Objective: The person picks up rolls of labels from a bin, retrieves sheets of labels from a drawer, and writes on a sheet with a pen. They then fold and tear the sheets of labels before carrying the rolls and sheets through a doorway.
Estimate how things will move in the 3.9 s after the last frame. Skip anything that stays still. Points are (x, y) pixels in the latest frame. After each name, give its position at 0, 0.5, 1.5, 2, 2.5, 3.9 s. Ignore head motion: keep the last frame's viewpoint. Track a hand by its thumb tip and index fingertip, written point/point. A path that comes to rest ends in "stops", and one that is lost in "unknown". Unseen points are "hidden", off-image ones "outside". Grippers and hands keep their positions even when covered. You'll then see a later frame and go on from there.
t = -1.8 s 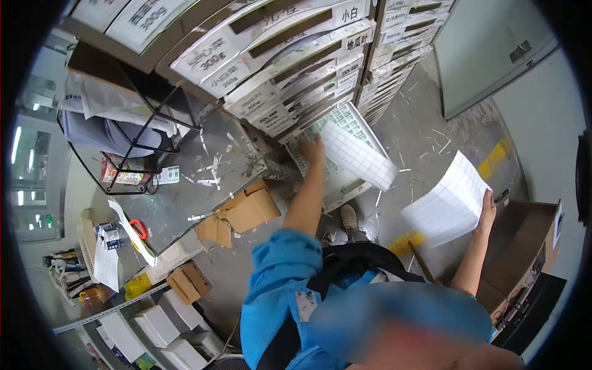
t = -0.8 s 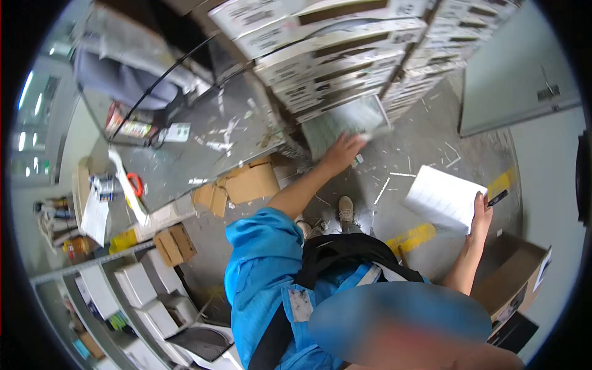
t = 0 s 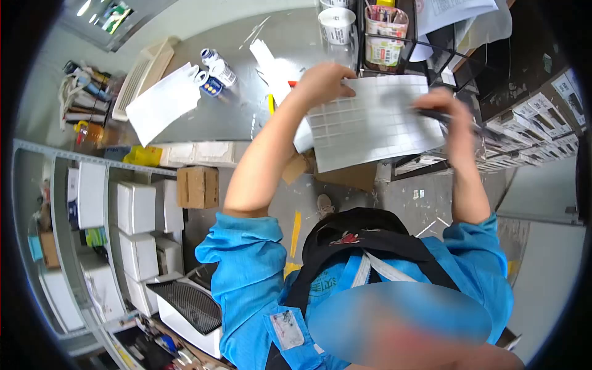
large white-backed label sheet: (375, 122) (362, 107) stops
black pen: (442, 117) (406, 112) (402, 114) (401, 116) (411, 116) (424, 122)
left hand: (351, 94)/(351, 80) (354, 144)/(364, 123) (351, 139)/(364, 124) stops
right hand: (457, 102)/(426, 108) (374, 107)/(377, 103) (374, 107)/(379, 107) (373, 110)/(377, 109) (378, 110)/(384, 110) (391, 117)/(397, 117)

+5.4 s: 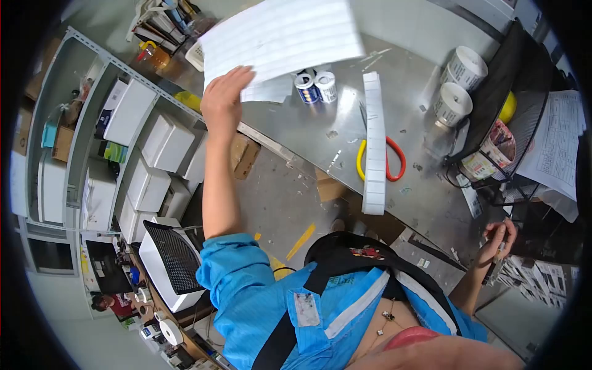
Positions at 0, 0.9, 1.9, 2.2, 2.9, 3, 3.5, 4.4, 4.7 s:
large white-backed label sheet: (282, 39) (254, 76) (256, 70) (252, 72) (173, 92) (181, 122) (260, 94) (220, 74) (196, 91)
black pen: (495, 257) (327, 236) hidden hidden hidden hidden hidden hidden hidden
white-backed label sheet: (259, 91) (259, 91) (259, 86) (256, 89) (168, 101) (171, 124) (240, 93) (189, 79) (164, 88)
narrow green label sheet with white backing: hidden hidden (273, 96) (273, 96) (273, 96) (273, 96) (269, 77) (228, 69) (207, 104)
long white label strip: (375, 142) (375, 142) (375, 142) (375, 142) (376, 133) (378, 131) (359, 124) (315, 79) (303, 82)
left hand: (241, 86)/(253, 76) (219, 85)/(217, 82) (223, 86)/(221, 82) (223, 86)/(222, 83) (192, 96)/(197, 91) (201, 94)/(205, 88) (224, 85)/(220, 77) (183, 79)/(181, 69) (161, 88)/(159, 79)
right hand: (502, 228)/(505, 218) (312, 229)/(313, 223) (318, 249)/(319, 245) (321, 251)/(320, 246) (363, 138)/(384, 116) (362, 136)/(383, 112) (355, 73)/(369, 74) (316, 80)/(308, 54) (316, 83)/(291, 64)

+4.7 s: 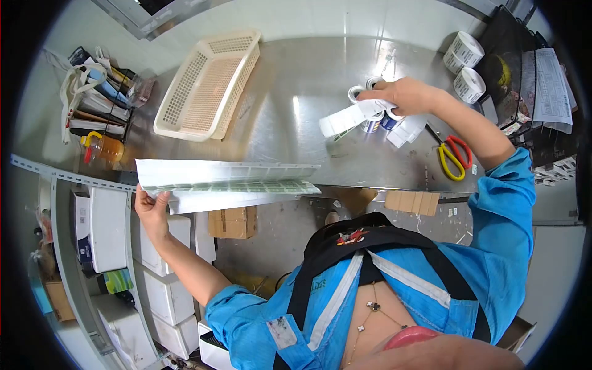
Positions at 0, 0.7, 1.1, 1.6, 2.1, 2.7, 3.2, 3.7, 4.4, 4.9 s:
large white-backed label sheet: (225, 172) (224, 186) (227, 188) (230, 190) (235, 189) (243, 188) (253, 172) (335, 212) (435, 188) (502, 258)
white-backed label sheet: (231, 198) (230, 205) (234, 209) (237, 210) (242, 209) (251, 207) (247, 180) (297, 223) (417, 188) (478, 256)
narrow green label sheet with white backing: (254, 185) (266, 172) (267, 173) (269, 174) (272, 171) (277, 171) (289, 160) (336, 200) (427, 247) (465, 267)
long white label strip: (363, 111) (356, 122) (360, 127) (366, 130) (370, 136) (417, 126) (401, 123) (390, 116) (480, 226) (487, 305)
small white label roll: (357, 95) (357, 95) (357, 95) (357, 95) (356, 98) (357, 100) (356, 100) (372, 89) (507, 193) (511, 298)
small blue and white label roll: (376, 85) (371, 82) (371, 83) (371, 85) (372, 86) (373, 87) (370, 101) (360, 82) (528, 195) (514, 311)
small blue and white label roll: (372, 121) (372, 121) (372, 121) (372, 121) (372, 121) (372, 121) (372, 121) (372, 121) (470, 169) (509, 196)
small blue and white label roll: (392, 117) (392, 119) (393, 120) (394, 118) (393, 117) (387, 114) (384, 93) (381, 75) (512, 215) (498, 315)
left hand: (166, 191)/(153, 179) (174, 205)/(163, 194) (179, 208)/(168, 198) (183, 209)/(173, 200) (187, 209)/(177, 200) (195, 204)/(186, 194) (208, 150)/(206, 140) (319, 133)/(322, 118) (402, 156)/(399, 146) (514, 214)/(515, 204)
right hand: (399, 111)/(362, 95) (396, 106)/(364, 104) (395, 105)/(364, 107) (397, 104)/(363, 98) (396, 104)/(377, 101) (390, 106)/(386, 105) (386, 104)/(359, 96) (382, 87)/(373, 82) (522, 215)/(521, 201) (505, 308)/(510, 308)

